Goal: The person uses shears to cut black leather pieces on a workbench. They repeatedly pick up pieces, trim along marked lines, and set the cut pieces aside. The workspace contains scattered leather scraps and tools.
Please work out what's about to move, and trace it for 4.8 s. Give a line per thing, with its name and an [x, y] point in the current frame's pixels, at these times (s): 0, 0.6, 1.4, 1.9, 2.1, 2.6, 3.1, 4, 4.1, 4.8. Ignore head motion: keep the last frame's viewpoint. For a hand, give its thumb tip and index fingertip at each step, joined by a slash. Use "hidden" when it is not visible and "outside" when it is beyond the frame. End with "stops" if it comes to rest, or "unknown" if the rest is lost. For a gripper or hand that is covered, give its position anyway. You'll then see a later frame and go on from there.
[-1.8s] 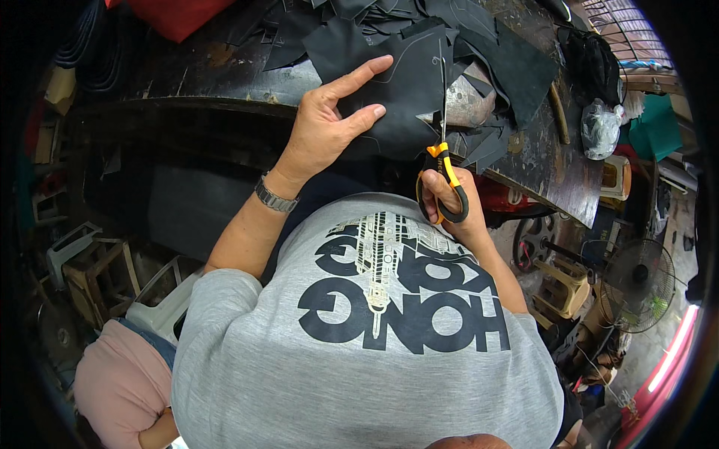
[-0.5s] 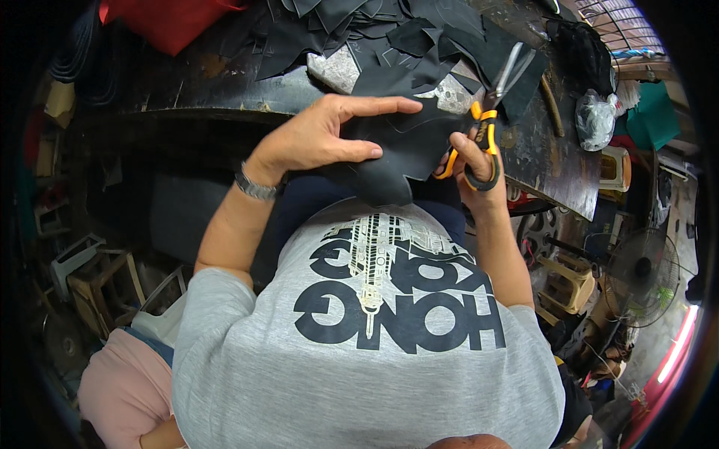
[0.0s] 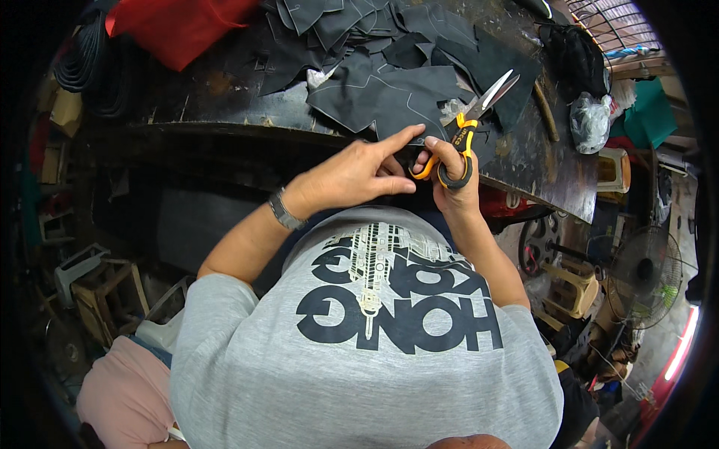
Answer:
yellow and black shears: [466, 121] [451, 138] [436, 166] [436, 169] [437, 170] [436, 172] [439, 161] [436, 170] stops
black leather piece with curved outline: [391, 101] [394, 77] [394, 86] [391, 86] [391, 84] [391, 81] [395, 87] stops
left hand: [410, 191]/[421, 126] [418, 107]/[412, 56] [415, 117]/[403, 59] [410, 114]/[397, 56] [408, 111]/[395, 54] [407, 109]/[393, 52] [412, 120]/[399, 60] [408, 115]/[402, 57] [408, 115]/[401, 58] [411, 125]/[411, 59]
right hand: [434, 138]/[426, 145] [433, 170]/[420, 175] [424, 202]/[421, 202] [420, 204]/[423, 206] [419, 204]/[426, 208] [415, 205]/[423, 212] [424, 194]/[426, 201] [422, 204]/[428, 213] stops

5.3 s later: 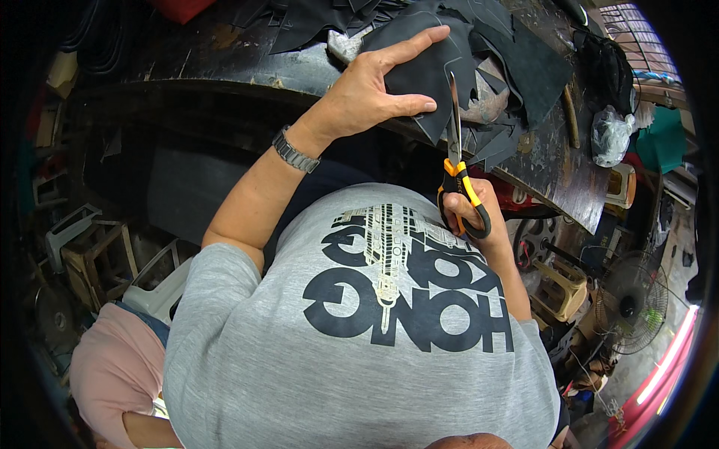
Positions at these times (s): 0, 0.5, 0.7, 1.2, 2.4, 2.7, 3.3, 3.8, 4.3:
black leather piece with curved outline: [422, 72] [427, 86] [427, 87] [427, 87] [427, 93] [431, 90] [444, 92] [449, 91] [406, 105]
left hand: [434, 112]/[448, 41] [437, 129]/[451, 54] [438, 130]/[453, 56] [434, 116]/[443, 53] [422, 120]/[420, 64] [426, 129]/[421, 70] [432, 132]/[423, 76] [441, 134]/[429, 75] [416, 91]/[419, 70]
right hand: [441, 197]/[444, 203] [447, 191]/[446, 202] [444, 195]/[447, 204] [449, 188]/[438, 194] [478, 172]/[446, 211] [472, 168]/[446, 210] [446, 170]/[435, 203] [440, 169]/[434, 203] [450, 186]/[442, 193]

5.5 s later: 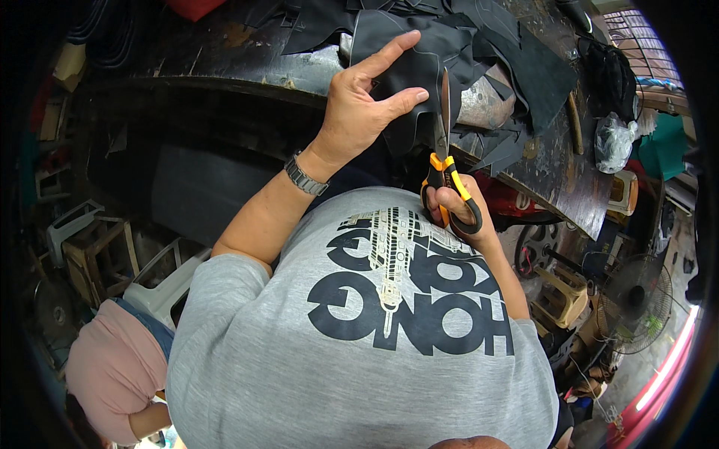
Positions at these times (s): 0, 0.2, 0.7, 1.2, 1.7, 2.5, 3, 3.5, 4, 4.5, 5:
yellow and black shears: [442, 157] [441, 155] [439, 150] [447, 142] [449, 137] [447, 163] [444, 160] stops
black leather piece with curved outline: [409, 79] [407, 75] [406, 68] [416, 84] [422, 92] [406, 96] [402, 93] stops
left hand: [426, 99]/[419, 41] [425, 97]/[415, 38] [423, 89]/[411, 34] [436, 109]/[419, 46] [441, 114]/[428, 53] [417, 112]/[445, 74] [411, 111]/[442, 71] [409, 108]/[438, 69] [406, 113]/[437, 76] [409, 117]/[438, 73] [418, 116]/[433, 62]
right hand: [436, 189]/[432, 200] [427, 189]/[433, 202] [417, 185]/[430, 198] [432, 168]/[430, 187] [431, 162]/[431, 183] [451, 202]/[445, 204] [447, 201]/[442, 202] [449, 196]/[447, 204] [444, 199]/[447, 206] [450, 190]/[446, 211] [464, 180]/[428, 193]

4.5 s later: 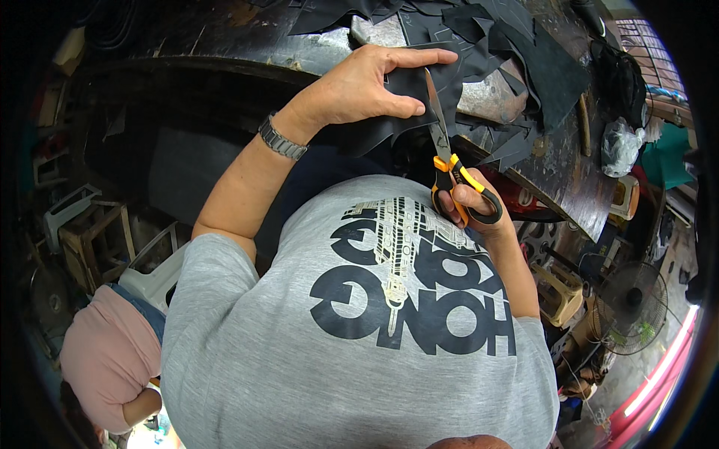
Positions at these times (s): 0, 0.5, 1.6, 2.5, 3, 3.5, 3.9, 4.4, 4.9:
yellow and black shears: [445, 158] [446, 158] [454, 160] [459, 168] [457, 169] [455, 172] [468, 172] [468, 155] [458, 153]
black leather piece with curved outline: [408, 88] [409, 87] [428, 116] [438, 128] [439, 129] [434, 124] [441, 124] [434, 122] [422, 120]
left hand: [417, 110]/[450, 66] [428, 109]/[446, 54] [437, 98]/[440, 47] [450, 109]/[439, 53] [447, 110]/[430, 54] [439, 104]/[433, 55] [437, 105]/[445, 62] [434, 103]/[443, 55] [423, 105]/[438, 59]
right hand: [456, 188]/[450, 209] [471, 178]/[432, 189] [467, 178]/[446, 199] [455, 182]/[435, 203] [444, 182]/[434, 201] [435, 184]/[437, 201] [456, 172]/[437, 182] [454, 178]/[444, 193] [454, 186]/[448, 197]

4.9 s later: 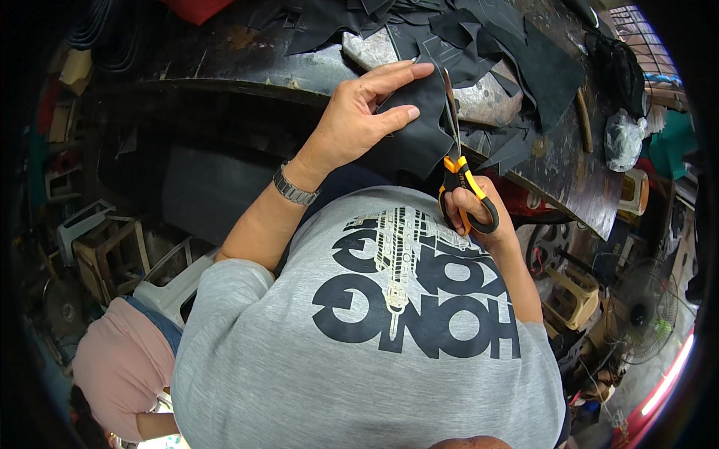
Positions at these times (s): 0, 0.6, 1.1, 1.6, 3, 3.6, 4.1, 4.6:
yellow and black shears: [456, 159] [457, 159] [458, 152] [454, 154] [574, 140] stops
black leather piece with curved outline: [418, 129] [419, 137] [422, 145] [418, 149] outside stops
black leather piece with two strip outlines: [440, 51] [440, 51] [440, 51] [440, 51] [440, 51] [440, 51] [440, 51] [485, 97]
left hand: [416, 114]/[427, 68] [417, 124]/[431, 74] [420, 133]/[436, 85] [421, 139]/[438, 90] [454, 35]/[487, 26] [475, 5]/outside [500, 56]/[505, 29] [473, 88]/[474, 59]
right hand: [453, 192]/[450, 204] [449, 190]/[449, 203] [452, 183]/[449, 194] [445, 186]/[455, 201] [550, 132]/[547, 135] stops

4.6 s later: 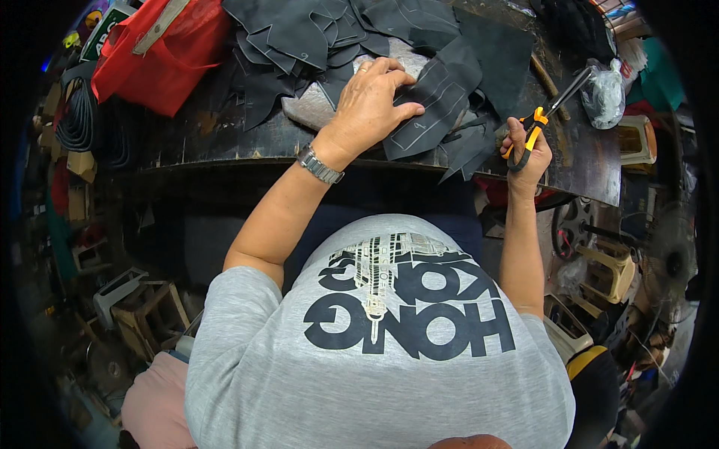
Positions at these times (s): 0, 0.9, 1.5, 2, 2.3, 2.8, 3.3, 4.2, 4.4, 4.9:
yellow and black shears: [539, 116] [474, 209] [462, 206] [461, 212] [468, 219] [467, 225] [464, 223] [457, 216] stops
black leather piece with two strip outlines: [433, 107] [440, 120] [444, 127] [440, 127] [435, 129] [431, 132] [428, 126] [415, 113] [419, 108] [414, 100]
left hand: [418, 102]/[410, 74] [431, 153]/[440, 114] [441, 163]/[435, 108] [437, 158]/[430, 101] [426, 133]/[412, 85] [377, 99]/[385, 74] [431, 138]/[401, 76] [325, 51]/[382, 48] [319, 49]/[380, 43] [318, 49]/[376, 42]
right hand: [510, 119]/[512, 124] [480, 253]/[471, 238] [451, 240]/[451, 235] [446, 240]/[455, 247] [457, 245]/[464, 252] [455, 251]/[459, 254] [453, 252]/[461, 255] [442, 247]/[456, 247] [439, 246]/[453, 247] [437, 244]/[449, 244]

